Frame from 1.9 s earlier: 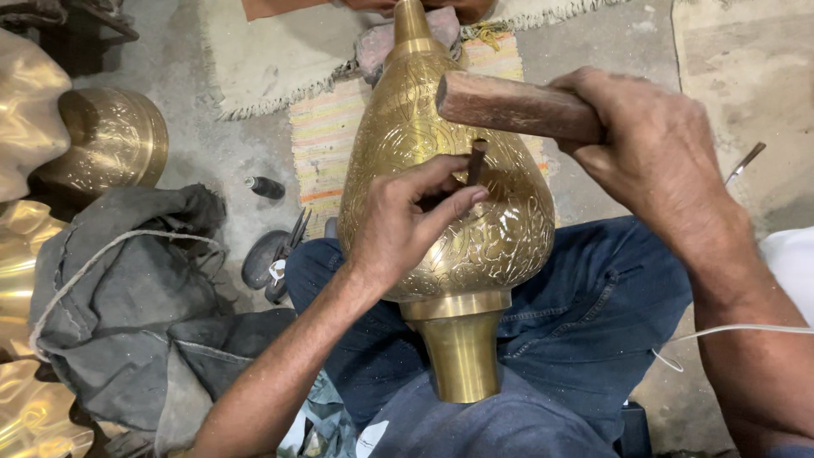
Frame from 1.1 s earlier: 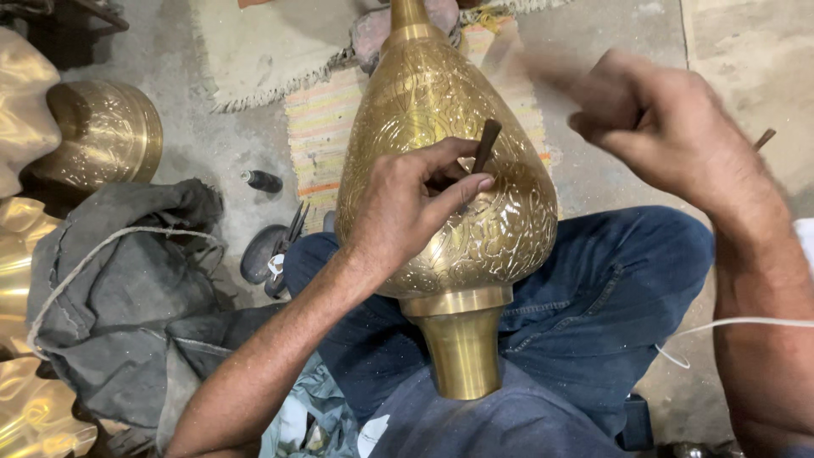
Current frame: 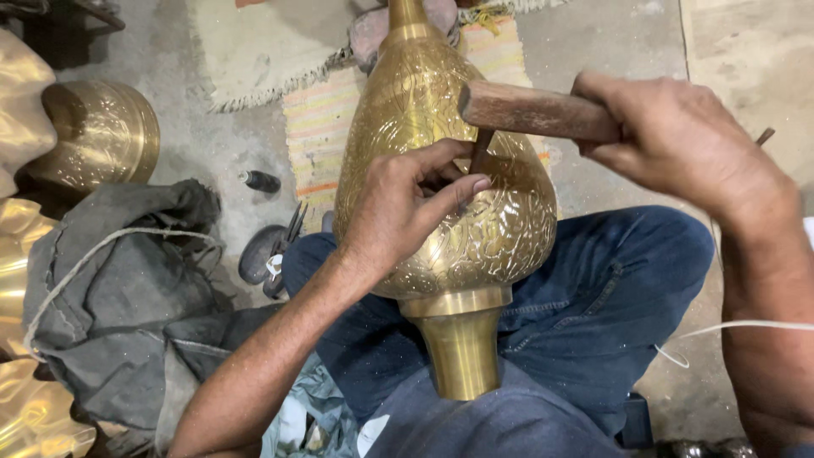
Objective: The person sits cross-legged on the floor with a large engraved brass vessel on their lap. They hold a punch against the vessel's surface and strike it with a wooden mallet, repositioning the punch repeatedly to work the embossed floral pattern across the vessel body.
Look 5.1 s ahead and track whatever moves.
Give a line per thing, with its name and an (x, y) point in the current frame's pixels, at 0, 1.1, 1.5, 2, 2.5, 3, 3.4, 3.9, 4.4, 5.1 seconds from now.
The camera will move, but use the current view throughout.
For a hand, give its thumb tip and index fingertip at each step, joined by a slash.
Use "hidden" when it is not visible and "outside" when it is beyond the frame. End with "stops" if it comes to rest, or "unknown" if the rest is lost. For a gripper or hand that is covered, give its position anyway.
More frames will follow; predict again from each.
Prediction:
wooden mallet: (566, 114) (591, 61) (568, 123) (562, 115) (570, 84) (559, 107) (593, 93) (619, 55) (591, 90) (565, 122)
right hand: (588, 140)/(586, 101) (580, 126)/(593, 95) (570, 145)/(588, 128) (580, 142)/(587, 101) (571, 113)/(590, 81) (589, 129)/(587, 91) (582, 133)/(605, 98) (576, 105)/(591, 84) (582, 127)/(604, 104) (583, 138)/(596, 112)

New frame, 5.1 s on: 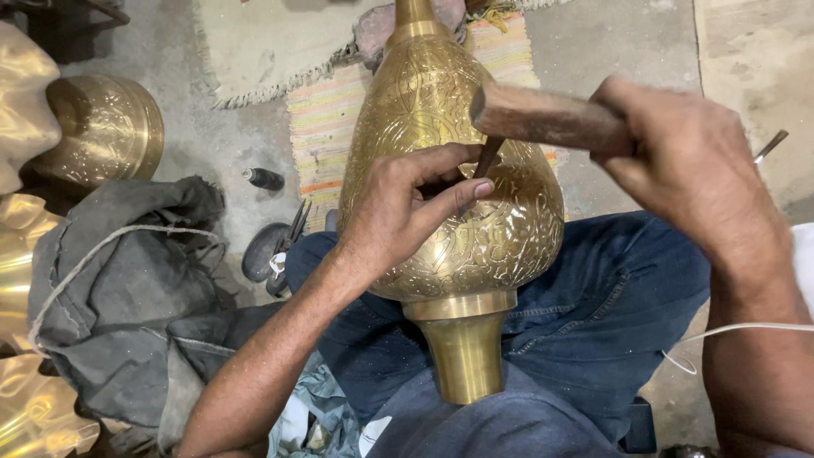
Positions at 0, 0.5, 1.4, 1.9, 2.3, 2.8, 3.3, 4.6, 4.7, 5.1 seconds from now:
wooden mallet: (575, 123) (583, 128) (647, 89) (656, 100) (632, 126) (655, 113) (656, 126) (595, 157) (642, 136) (687, 110)
dark metal punch: (485, 163) (487, 163) (490, 164) (493, 167) (495, 169) (496, 171) stops
left hand: (484, 191)/(482, 153) (483, 193)/(481, 158) (486, 196)/(489, 160) (487, 200)/(490, 164) (483, 199)/(490, 168) (483, 200)/(492, 167) (485, 200)/(493, 168) (484, 202)/(497, 172) stops
right hand: (593, 141)/(607, 114) (598, 144)/(611, 120) (592, 166)/(602, 140) (605, 170)/(622, 154) (601, 174)/(614, 156) (608, 153)/(623, 138) (618, 162)/(628, 150) (601, 169)/(614, 146) (620, 143)/(643, 128) (601, 167)/(609, 171)

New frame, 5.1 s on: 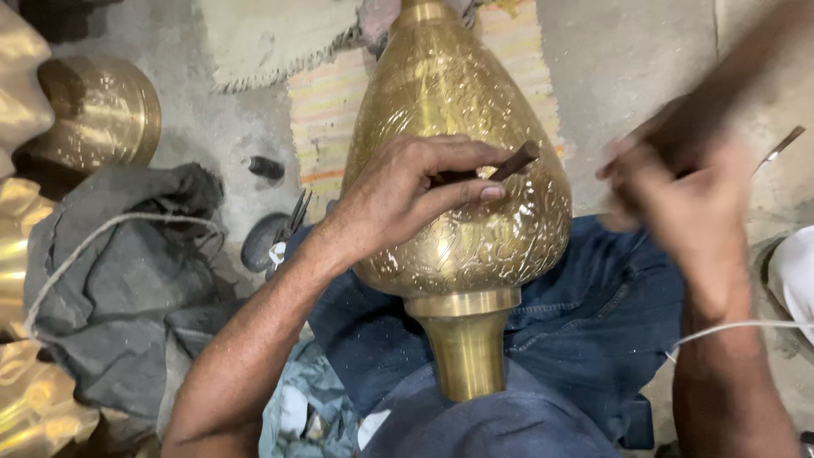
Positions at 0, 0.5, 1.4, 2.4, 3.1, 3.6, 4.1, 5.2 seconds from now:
wooden mallet: (706, 104) (653, 145) (686, 108) (597, 132) (606, 139) (598, 142) (594, 100) (605, 59)
dark metal punch: (507, 168) (510, 170) (408, 106) (484, 165) (488, 162) (483, 160) (472, 146) (471, 144)
left hand: (489, 196)/(504, 167) (490, 202)/(504, 170) (425, 124)/(431, 92) (472, 195)/(476, 162) (477, 193)/(484, 160) (471, 185)/(478, 154) (469, 179)/(469, 146) (469, 177)/(467, 147)
right hand: (613, 162)/(621, 167) (611, 177)/(625, 158) (611, 155)/(646, 140) (609, 127)/(631, 119) (631, 153)/(650, 136) (631, 159)/(647, 136) (615, 132)/(629, 89) (605, 133)/(620, 92)

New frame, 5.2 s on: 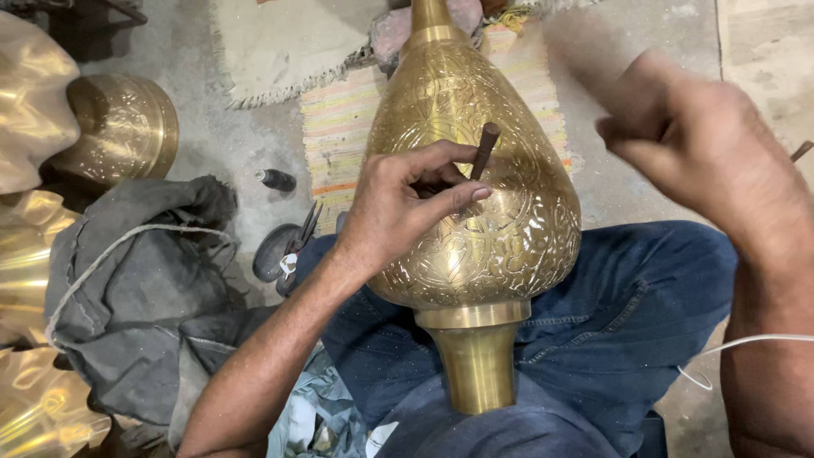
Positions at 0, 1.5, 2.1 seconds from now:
wooden mallet: (610, 79) (580, 121) (592, 85)
right hand: (612, 149)/(627, 111) (597, 147)/(606, 97) (606, 133)/(639, 115)

